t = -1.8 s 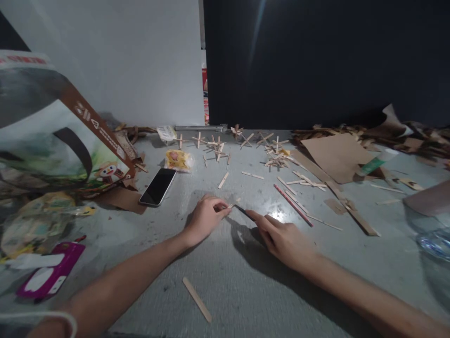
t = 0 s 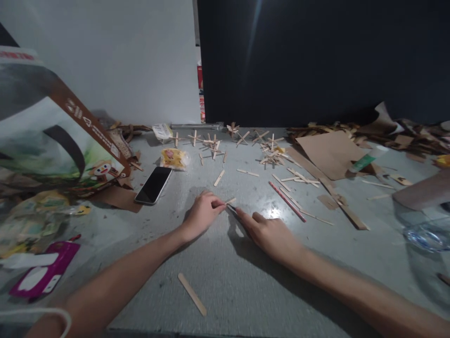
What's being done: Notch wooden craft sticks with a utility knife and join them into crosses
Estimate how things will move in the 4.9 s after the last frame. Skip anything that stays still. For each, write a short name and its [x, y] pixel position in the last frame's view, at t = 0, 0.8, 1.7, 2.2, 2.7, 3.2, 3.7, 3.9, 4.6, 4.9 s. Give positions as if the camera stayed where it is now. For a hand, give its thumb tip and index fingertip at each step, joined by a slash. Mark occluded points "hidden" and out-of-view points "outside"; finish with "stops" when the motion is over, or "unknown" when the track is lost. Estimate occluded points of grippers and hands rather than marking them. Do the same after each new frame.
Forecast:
yellow and black utility knife: [240, 215] [244, 217] [243, 215] [242, 215] [241, 215] [242, 216] [242, 215] [242, 215] [240, 216] [246, 206]
wooden craft stick: [228, 202] [228, 203] [227, 202] [228, 202] [227, 201] [228, 203] [227, 203] [227, 203] [226, 202] [215, 188]
left hand: [224, 206]/[225, 208] [226, 203]/[225, 207] [224, 204]/[225, 208] [224, 204]/[225, 208] [224, 203]/[225, 208] [224, 204]/[224, 207] [225, 204]/[225, 208] [224, 204]/[225, 208] [225, 203]/[224, 206] [219, 191]/[216, 195]
right hand: [251, 227]/[235, 211] [254, 227]/[235, 212] [255, 226]/[235, 210] [255, 227]/[235, 209] [253, 226]/[234, 210] [253, 226]/[234, 211] [253, 227]/[235, 212] [251, 225]/[234, 212] [248, 227]/[235, 214] [246, 217]/[240, 201]

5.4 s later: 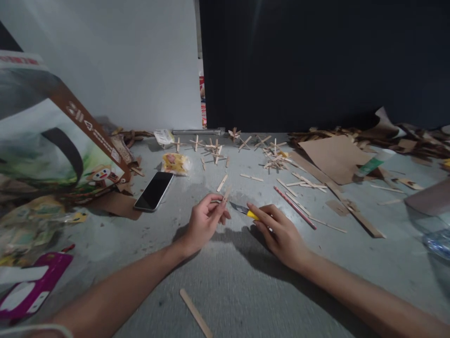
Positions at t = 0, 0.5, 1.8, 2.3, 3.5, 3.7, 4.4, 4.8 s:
wooden craft stick: [224, 200] [230, 200] [236, 214] [236, 214] [239, 215] stops
left hand: [227, 202]/[224, 203] [231, 205]/[225, 211] [239, 216]/[236, 223] [240, 217]/[237, 225] [242, 217]/[240, 230] stops
right hand: [257, 220]/[244, 202] [256, 221]/[243, 204] [261, 220]/[244, 211] [261, 220]/[245, 212] [262, 221]/[244, 214] [261, 221]/[243, 215] stops

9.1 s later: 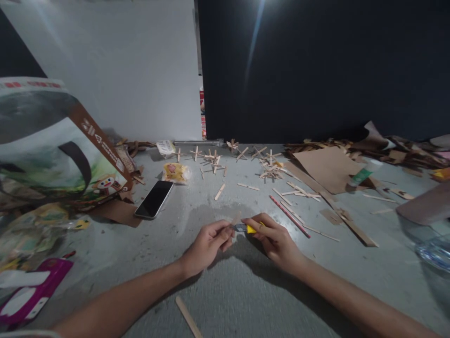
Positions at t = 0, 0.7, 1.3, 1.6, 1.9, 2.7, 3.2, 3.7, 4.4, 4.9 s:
yellow and black utility knife: [252, 230] [259, 221] [260, 221] [254, 234] [255, 240] [264, 237] [252, 230] stops
wooden craft stick: [234, 222] [225, 212] [222, 222] [227, 228] [230, 231] [237, 224] [237, 217] [241, 223] [240, 224] [236, 225]
left hand: [236, 225]/[232, 240] [228, 216]/[228, 224] [230, 219]/[223, 224] [235, 226]/[227, 231] [239, 230]/[230, 233] [238, 224]/[233, 239] [235, 225]/[233, 238] [238, 230]/[234, 243] [241, 229]/[236, 248] [245, 236]/[234, 249]
right hand: [257, 230]/[237, 223] [259, 221]/[245, 212] [257, 225]/[248, 223] [238, 241]/[242, 247] [241, 243]/[252, 255] [258, 233]/[247, 221] [256, 230]/[240, 228] [254, 228]/[243, 231] [253, 225]/[246, 231] [251, 225]/[246, 234]

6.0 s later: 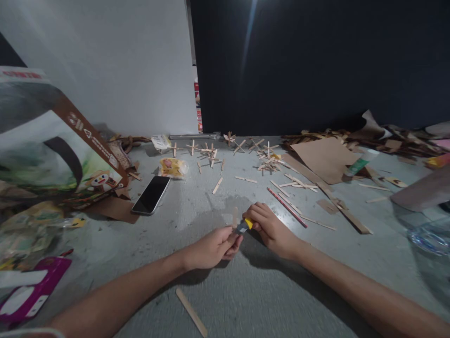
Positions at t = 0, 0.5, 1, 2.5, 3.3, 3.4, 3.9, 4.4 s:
yellow and black utility knife: [248, 223] [250, 224] [249, 224] [249, 223] [248, 225] [249, 224] [249, 225] [256, 211]
left hand: [246, 233]/[237, 247] [246, 236]/[238, 249] [248, 236]/[237, 251] [246, 236]/[237, 252] [244, 235]/[237, 253] [243, 234]/[237, 251] [244, 235]/[237, 253] [235, 227]/[230, 248]
right hand: [249, 219]/[245, 228] [250, 221]/[245, 229] [252, 221]/[245, 229] [250, 223]/[243, 229] [249, 222]/[244, 230] [248, 222]/[244, 230] [249, 222]/[245, 231] [257, 211]/[250, 215]

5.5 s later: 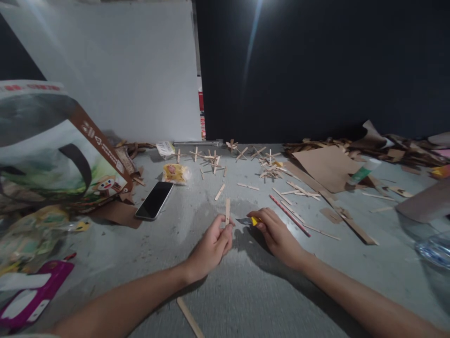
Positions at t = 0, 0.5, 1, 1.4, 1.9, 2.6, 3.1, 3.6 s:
yellow and black utility knife: [255, 222] [253, 224] [253, 228] [252, 230] stops
wooden craft stick: [227, 215] [237, 219] [241, 223] stops
left hand: [234, 223]/[233, 230] [238, 227]/[238, 243] [242, 231]/[240, 246] [241, 232]/[241, 248] [240, 231]/[237, 246] [243, 236]/[238, 250] [244, 237]/[238, 251] [245, 239]/[238, 253]
right hand: [256, 221]/[247, 221] [256, 223]/[246, 226] [255, 226]/[247, 230] [255, 227]/[239, 227] [255, 226]/[237, 224] [254, 227]/[236, 226] stops

